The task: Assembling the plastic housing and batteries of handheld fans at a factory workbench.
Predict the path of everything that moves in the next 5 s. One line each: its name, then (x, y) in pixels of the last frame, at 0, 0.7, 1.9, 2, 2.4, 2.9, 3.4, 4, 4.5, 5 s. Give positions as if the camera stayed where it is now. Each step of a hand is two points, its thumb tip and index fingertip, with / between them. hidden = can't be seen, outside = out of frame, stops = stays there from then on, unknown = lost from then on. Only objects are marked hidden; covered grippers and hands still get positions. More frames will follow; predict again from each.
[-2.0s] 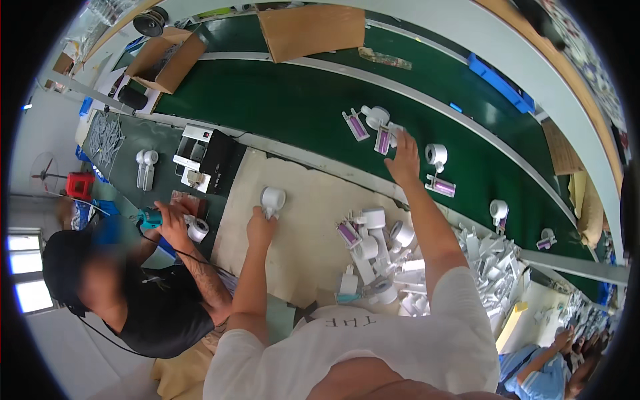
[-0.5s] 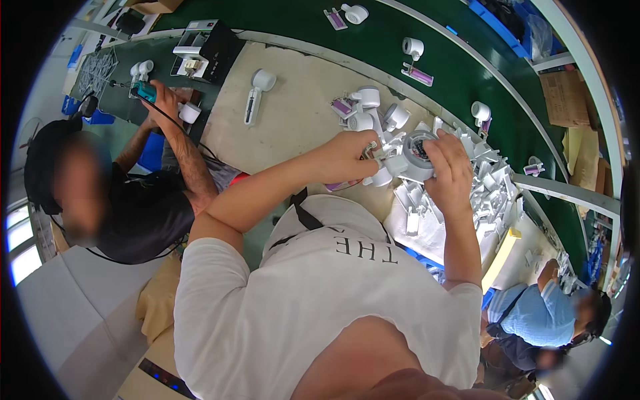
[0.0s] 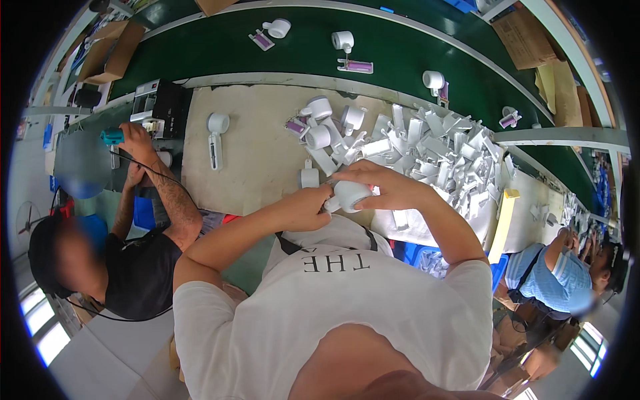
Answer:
white handheld fan with purple battery: (339, 198) (335, 162) (293, 137) (290, 134) (287, 124) (246, 148) (226, 147) (218, 148) stops
white handheld fan with purple battery: (270, 34) (270, 34) (270, 34) (270, 34) (270, 34) (270, 34) (222, 53) (307, 150) (337, 174) (342, 190)
white plastic handle cover: hidden hidden (316, 147) (317, 143) (317, 131) hidden hidden (216, 163) stops
left hand: (329, 215)/(327, 201) (332, 159)/(344, 159) (302, 142)/(300, 128) (294, 137)/(293, 123) (288, 123)/(288, 104) (243, 155)/(236, 153) (225, 148)/(215, 136) (286, 143)/(302, 133) (328, 188)/(331, 173) (338, 211)/(336, 193)
right hand: (361, 208)/(337, 178) (401, 122)/(389, 117) (316, 158)/(316, 124) (316, 154)/(322, 116) (328, 144)/(345, 142) (262, 71)/(262, 61) (253, 51)/(242, 35) (364, 131)/(335, 118) (380, 159)/(365, 159) (368, 199)/(347, 172)

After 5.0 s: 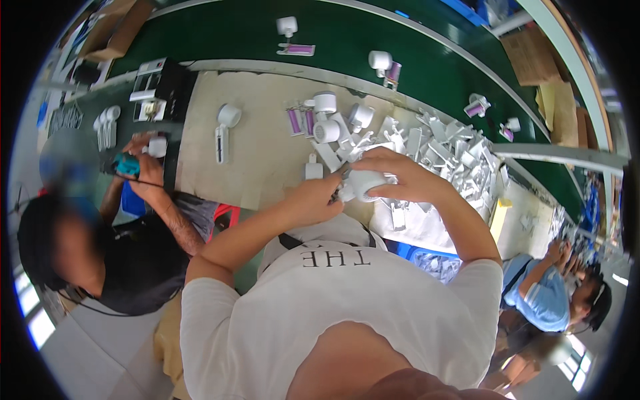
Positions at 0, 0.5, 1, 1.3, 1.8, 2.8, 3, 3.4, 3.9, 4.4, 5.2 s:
white handheld fan with purple battery: (350, 186) (326, 168) (309, 145) (298, 134) (291, 138) (235, 135) (229, 140) (223, 143) stops
white handheld fan with purple battery: (291, 38) (291, 38) (291, 38) (291, 38) (291, 38) (291, 38) (241, 37) (263, 94) (324, 176) (339, 182) (338, 166)
white plastic handle cover: hidden (401, 141) (390, 142) (343, 149) (313, 146) hidden hidden (219, 159) stops
left hand: (342, 206)/(340, 188) (328, 172)/(336, 174) (304, 147)/(318, 141) (297, 137)/(305, 126) (302, 141)/(300, 127) (242, 146)/(235, 145) (235, 153)/(224, 150) (259, 107)/(271, 104) (313, 150)/(333, 150) (332, 186)/(335, 176) (330, 172)/(339, 173)
right hand: (375, 196)/(356, 168) (399, 142)/(398, 136) (383, 148)/(382, 136) (335, 164)/(341, 118) (315, 161)/(314, 120) (278, 71)/(277, 63) (261, 63)/(259, 45) (278, 116)/(288, 73) (343, 189)/(346, 137) (382, 172)/(377, 154) (384, 137)/(396, 120)

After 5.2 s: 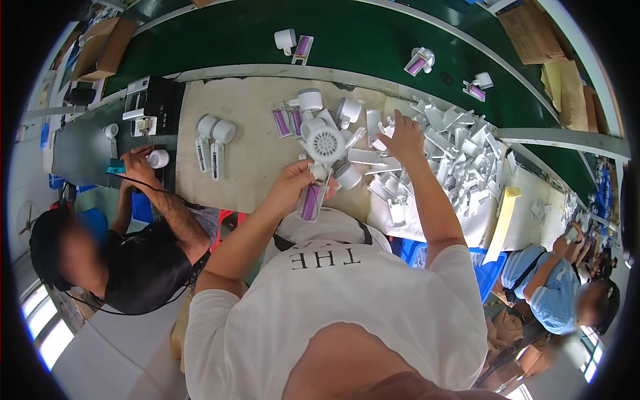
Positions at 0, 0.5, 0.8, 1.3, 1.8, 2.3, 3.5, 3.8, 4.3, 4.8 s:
white handheld fan with purple battery: (319, 168) (302, 145) (300, 141) (272, 137) (279, 140) (257, 128) (262, 134) (268, 135) (277, 133) (275, 142)
white plastic handle cover: (390, 131) (394, 142) (319, 149) (309, 148) (310, 150) (285, 130) (311, 129) (332, 125) (347, 114) (338, 119)
left hand: (321, 172)/(331, 172) (301, 145)/(311, 136) (302, 145)/(307, 133) (273, 139)/(277, 120) (287, 137)/(289, 125) (264, 130)/(270, 114) (264, 133)/(270, 124) (267, 135)/(275, 126) (275, 130)/(283, 126) (279, 138)/(287, 132)
right hand: (380, 132)/(393, 115) (394, 133)/(394, 117) (314, 162)/(321, 121) (320, 163)/(326, 149) (316, 157)/(321, 155) (296, 149)/(294, 113) (312, 158)/(309, 124) (324, 147)/(327, 118) (326, 137)/(339, 111) (325, 143)/(334, 115)

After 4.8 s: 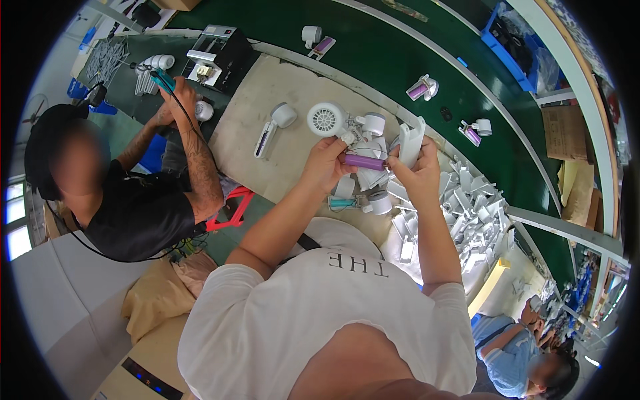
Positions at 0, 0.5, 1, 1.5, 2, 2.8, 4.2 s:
white plastic handle cover: (410, 143) (418, 166) hidden hidden hidden hidden hidden
left hand: (344, 137)/(352, 135) (334, 137)/(341, 137) (338, 137)/(342, 132) (339, 137)/(343, 129) (340, 135)/(344, 132) (332, 131)/(339, 122) (330, 134)/(340, 125)
right hand: (392, 159)/(406, 139) (414, 166)/(428, 149) (373, 168)/(374, 150) (370, 162)/(374, 148) (371, 160)/(373, 146) (371, 167)/(395, 134) (420, 190)/(412, 180)

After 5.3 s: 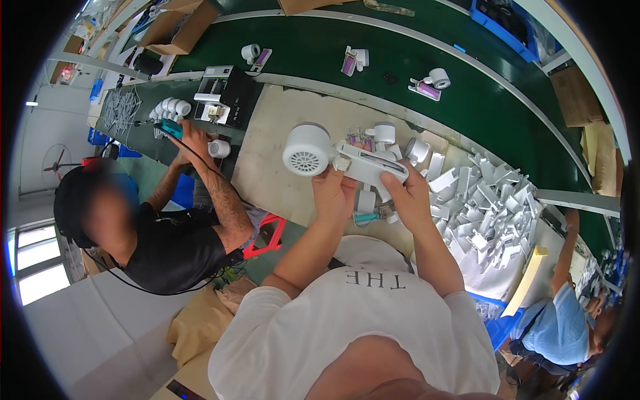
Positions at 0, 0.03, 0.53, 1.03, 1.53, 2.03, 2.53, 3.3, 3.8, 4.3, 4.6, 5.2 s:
white handheld fan with purple battery: (340, 160) (340, 159) (288, 143) (259, 144) (259, 144) (259, 144) (259, 144) (259, 144) (259, 144) hidden hidden hidden
white handheld fan with purple battery: (256, 57) (256, 57) (256, 57) (252, 64) (298, 107) (301, 168) (314, 188) (366, 202) (380, 200) (367, 185) (366, 170) (357, 167)
white handheld fan with purple battery: (354, 61) (354, 61) (354, 61) (354, 61) (354, 61) (309, 87) (350, 133) stops
white plastic handle cover: (373, 167) (375, 167) (287, 156) (252, 154) (252, 154) (252, 154) (252, 154) (252, 154) (252, 154) hidden hidden hidden
white plastic handle cover: hidden hidden hidden hidden hidden hidden hidden hidden hidden (445, 168) (456, 170) (375, 179)
left hand: (346, 164)/(346, 145) (347, 163)/(347, 144) (290, 153)/(283, 146) (300, 164)/(288, 151) (292, 116)/(297, 110) (292, 167)/(304, 165) (307, 166)/(322, 167) (356, 199)/(363, 192) (368, 214)/(373, 197) (367, 192)/(374, 188) (366, 171)/(374, 169) (360, 171)/(363, 157)
right hand: (381, 182)/(388, 170) (383, 179)/(390, 172) (357, 151)/(359, 144) (267, 65)/(259, 59) (301, 117)/(305, 110) (337, 96)/(329, 83) (346, 195)/(345, 151) (418, 193)/(410, 182) (401, 216)/(393, 183) (432, 169)/(449, 167) (445, 177)/(469, 164) (377, 194)/(381, 157)

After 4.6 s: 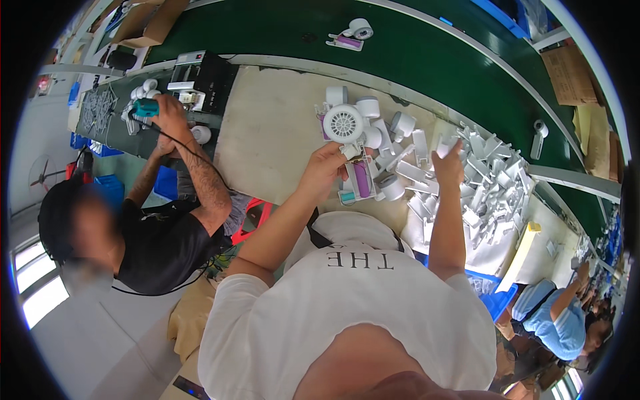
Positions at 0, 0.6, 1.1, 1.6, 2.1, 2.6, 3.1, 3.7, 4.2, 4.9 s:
white handheld fan with purple battery: (351, 149) (340, 148) (319, 126) (270, 121) (250, 132) (250, 132) (250, 132) (250, 132) (250, 132) hidden
white handheld fan with purple battery: (351, 36) (351, 36) (351, 36) (351, 36) (320, 34) (336, 126) (373, 206) (394, 204) (398, 206) (396, 175)
white plastic handle cover: (446, 146) (361, 159) (360, 140) (285, 143) (248, 148) (248, 148) (248, 148) (248, 148) (248, 148) hidden
left hand: (351, 150)/(360, 147) (344, 150)/(347, 135) (328, 127)/(332, 106) (277, 133)/(270, 128) (283, 117)/(288, 112) (330, 128)/(342, 123) (363, 169)/(387, 177) (380, 194)/(387, 186) (381, 208)/(377, 191) (378, 168)/(391, 172)
right hand: (435, 152)/(460, 139) (364, 174)/(366, 135) (372, 148)/(376, 144) (349, 89)/(348, 85) (329, 63)/(336, 55) (352, 177)/(363, 141) (384, 192)/(417, 157) (427, 193)/(431, 169) (412, 213)/(405, 177) (453, 157)/(444, 148)

